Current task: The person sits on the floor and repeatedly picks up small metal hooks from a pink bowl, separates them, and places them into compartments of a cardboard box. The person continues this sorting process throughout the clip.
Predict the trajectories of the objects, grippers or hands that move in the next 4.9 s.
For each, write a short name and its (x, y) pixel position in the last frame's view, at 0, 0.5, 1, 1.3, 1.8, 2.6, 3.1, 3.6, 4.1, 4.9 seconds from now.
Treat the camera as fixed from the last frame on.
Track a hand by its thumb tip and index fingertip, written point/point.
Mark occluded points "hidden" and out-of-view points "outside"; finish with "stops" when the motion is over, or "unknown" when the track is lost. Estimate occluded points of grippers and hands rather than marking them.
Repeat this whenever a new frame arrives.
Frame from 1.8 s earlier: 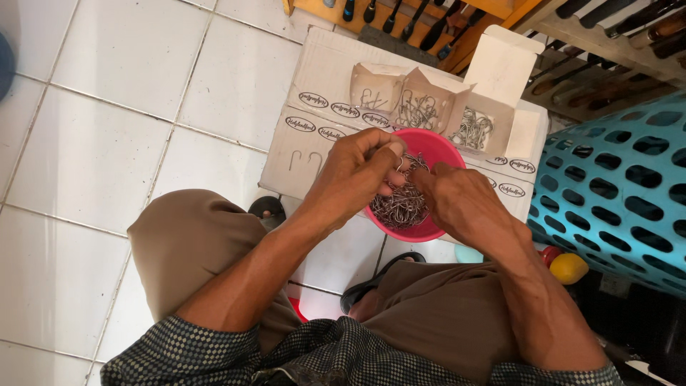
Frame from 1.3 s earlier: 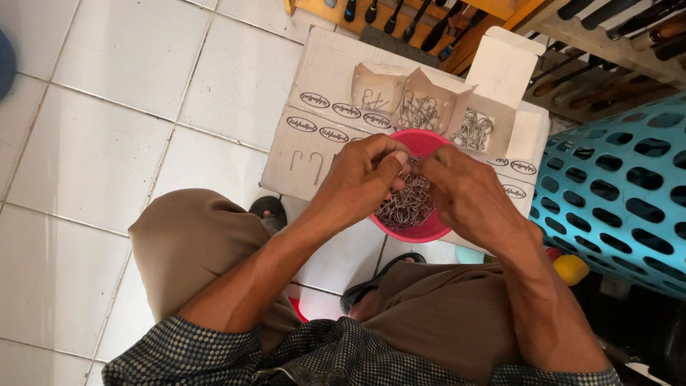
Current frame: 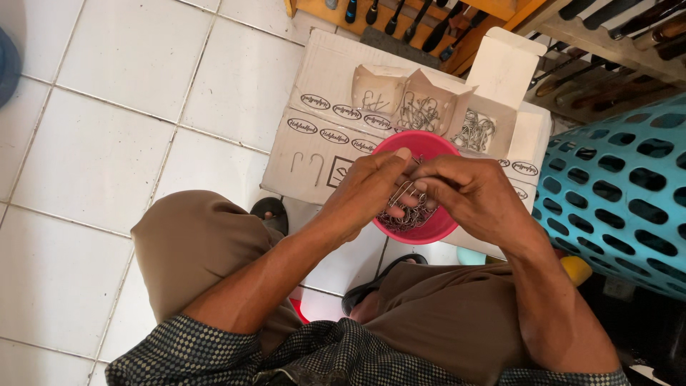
silver metal fishing hook: (399, 192) (399, 192) (402, 165) (404, 164) (395, 151) (393, 154) (389, 150) (398, 164) (397, 164) (394, 150)
silver metal fishing hook: (408, 190) (409, 189) (501, 120) (484, 123) hidden hidden hidden hidden hidden hidden
silver metal fishing hook: hidden hidden hidden hidden hidden hidden (391, 174) (416, 166) (406, 165) (458, 142)
left hand: (407, 151)/(421, 173) (408, 151)/(421, 174) (397, 151)/(408, 153) (397, 151)/(408, 153) (384, 139)/(397, 134) (387, 143)/(399, 138) (381, 135)/(393, 133) (395, 143)/(411, 150) (390, 144)/(408, 147) (383, 148)/(394, 135)
right hand: (417, 183)/(408, 179) (415, 181)/(407, 177) (519, 121)/(511, 118) (498, 128)/(486, 129) (432, 154)/(424, 155) (387, 180)/(387, 179) (406, 180)/(396, 174) (424, 166)/(423, 163) (413, 159)/(415, 162) (468, 131)/(468, 127)

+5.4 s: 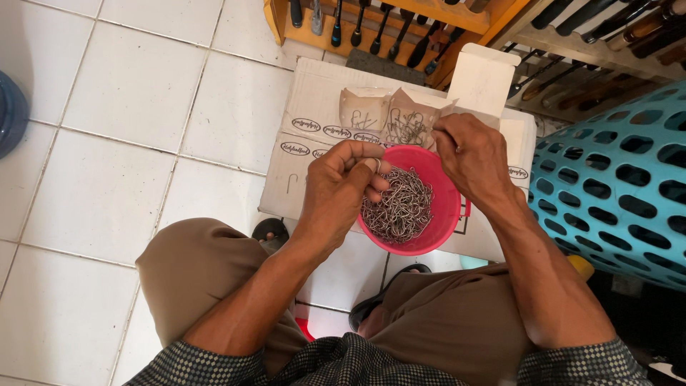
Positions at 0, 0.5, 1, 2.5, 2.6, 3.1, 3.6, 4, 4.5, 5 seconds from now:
silver metal fishing hook: (375, 166) (370, 161) (370, 160) (371, 168) (370, 166) (372, 161) (382, 171) (386, 175) (346, 143) (342, 139)
silver metal fishing hook: hidden hidden hidden hidden hidden (398, 185) (407, 182) (395, 177) (412, 137) (376, 112)
left hand: (371, 164)/(383, 154) (365, 157)/(376, 150) (363, 157)/(377, 150) (362, 151)/(382, 150) (361, 150)/(382, 150) (361, 150)/(379, 149) (373, 157)/(389, 158) (380, 161)/(397, 162) (337, 135)/(351, 128) (334, 133)/(347, 123)
right hand: (438, 131)/(433, 129) (429, 132)/(424, 128) (416, 203)/(411, 206) (374, 190)/(376, 184) (371, 194)/(374, 192) (406, 190)/(398, 189) (414, 173)/(410, 177) (399, 170)/(399, 174) (418, 141)/(418, 135) (382, 113)/(379, 114)

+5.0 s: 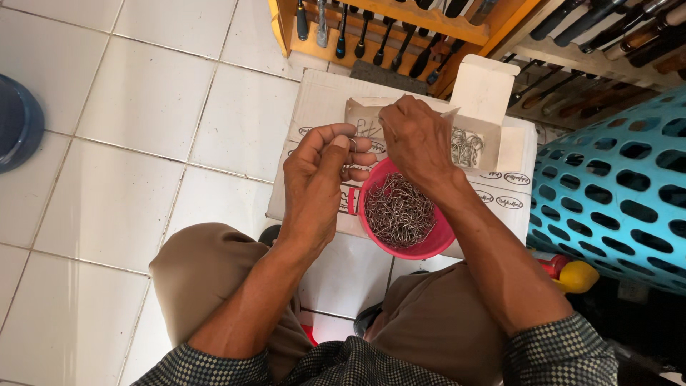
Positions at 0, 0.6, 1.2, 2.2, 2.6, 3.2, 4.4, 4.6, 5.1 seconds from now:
silver metal fishing hook: (350, 146) (342, 142) (343, 142) (384, 176) (385, 178) (381, 177) (379, 166) stops
silver metal fishing hook: hidden hidden hidden (397, 189) (398, 183) (396, 175) (438, 120) (436, 124) hidden
left hand: (342, 140)/(354, 131) (333, 138)/(346, 128) (334, 136)/(347, 127) (395, 183)/(393, 165) (396, 185)/(395, 169) (371, 154)/(392, 162) (374, 162)/(381, 153) (372, 162)/(379, 151) (371, 161)/(377, 149)
right hand: (387, 121)/(384, 122) (386, 193)/(379, 194) (384, 201)/(385, 201) (394, 202)/(396, 212) (405, 188)/(396, 180) (401, 174)/(401, 176) (442, 123)/(438, 113) (441, 125)/(434, 119) (398, 188)/(398, 189)

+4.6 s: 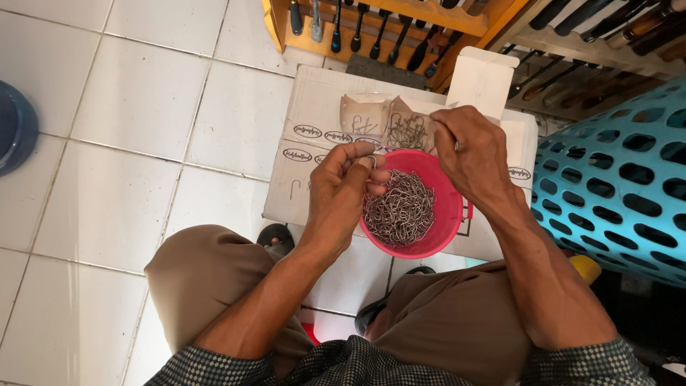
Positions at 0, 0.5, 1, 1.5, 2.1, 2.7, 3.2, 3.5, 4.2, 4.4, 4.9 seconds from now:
silver metal fishing hook: (372, 164) (371, 162) (369, 161) (401, 188) (400, 190) (400, 193) (408, 178) (407, 181) (389, 185) stops
silver metal fishing hook: hidden hidden hidden (435, 171) (415, 186) (410, 193) (443, 180) (439, 179) (399, 185) stops
left hand: (367, 161)/(373, 150) (365, 160)/(372, 147) (362, 161)/(371, 145) (395, 184)/(403, 177) (396, 191)/(402, 190) (398, 194)/(403, 196) (384, 174)/(390, 180) (385, 177)/(391, 183) (373, 159)/(393, 164) stops
right hand: (437, 122)/(430, 115) (396, 185)/(396, 187) (384, 200)/(384, 197) (434, 167)/(434, 161) (422, 189)/(413, 180) (417, 198)/(405, 195) (443, 179)/(437, 183) (440, 181)/(425, 171) (404, 199)/(401, 199) (401, 196)/(400, 198) (401, 189)/(400, 194)

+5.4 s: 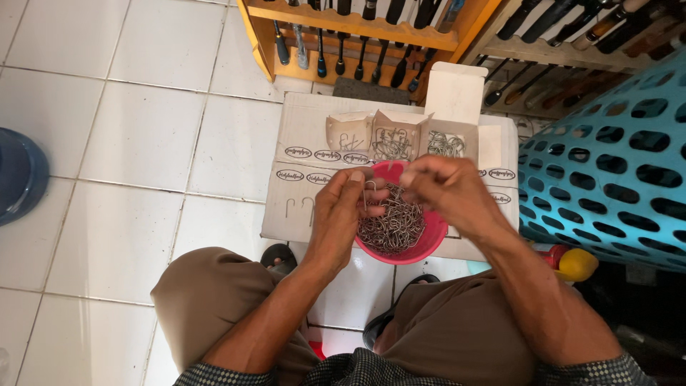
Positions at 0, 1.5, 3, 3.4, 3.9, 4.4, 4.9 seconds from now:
silver metal fishing hook: (368, 192) (354, 180) (376, 206) (378, 208) (368, 186) (358, 179) (357, 177)
silver metal fishing hook: hidden hidden (387, 204) (388, 205) (423, 145) (414, 139) hidden
left hand: (358, 175)/(374, 173) (347, 176)/(359, 168) (371, 177)/(388, 182) (372, 178)/(391, 187) (356, 171)/(370, 172) (348, 166)/(362, 165) (345, 165)/(360, 162)
right hand: (405, 177)/(401, 178) (383, 202)/(382, 200) (397, 203)/(387, 204) (395, 198)/(384, 201) (428, 148)/(423, 134) (421, 136)/(415, 132) (380, 203)/(378, 199)

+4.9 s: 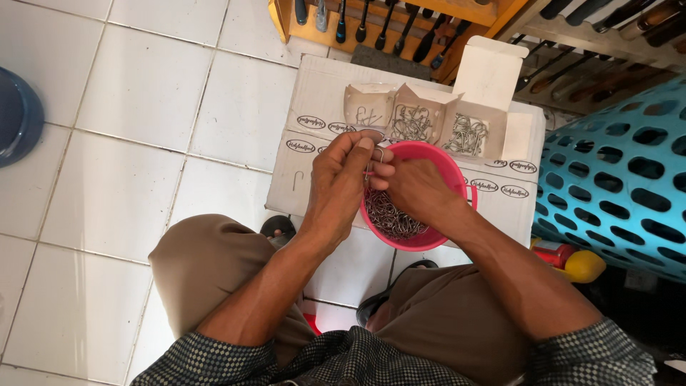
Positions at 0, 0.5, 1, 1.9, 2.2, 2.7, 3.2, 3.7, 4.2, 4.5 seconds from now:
silver metal fishing hook: (378, 157) (377, 156) (374, 157) (405, 186) (406, 187) (413, 182) (404, 179) (396, 182) stops
silver metal fishing hook: hidden hidden (400, 174) (417, 176) (417, 179) (422, 168) (412, 171) (418, 179) (409, 190) (410, 186)
left hand: (367, 142)/(382, 140) (366, 142)/(381, 138) (364, 142)/(379, 140) (400, 189)/(405, 181) (400, 185)/(405, 179) (412, 183)/(416, 167) (402, 175)/(409, 172) (393, 180)/(402, 170) (394, 170)/(408, 174) (394, 161)/(409, 170)
right hand: (394, 186)/(391, 182) (389, 191)/(393, 189) (405, 174)/(395, 176) (421, 160)/(417, 162) (419, 167)/(412, 169) (427, 151)/(421, 154) (418, 169)/(403, 160) (420, 176)/(417, 171) (410, 187)/(411, 186) (412, 183)/(408, 182)

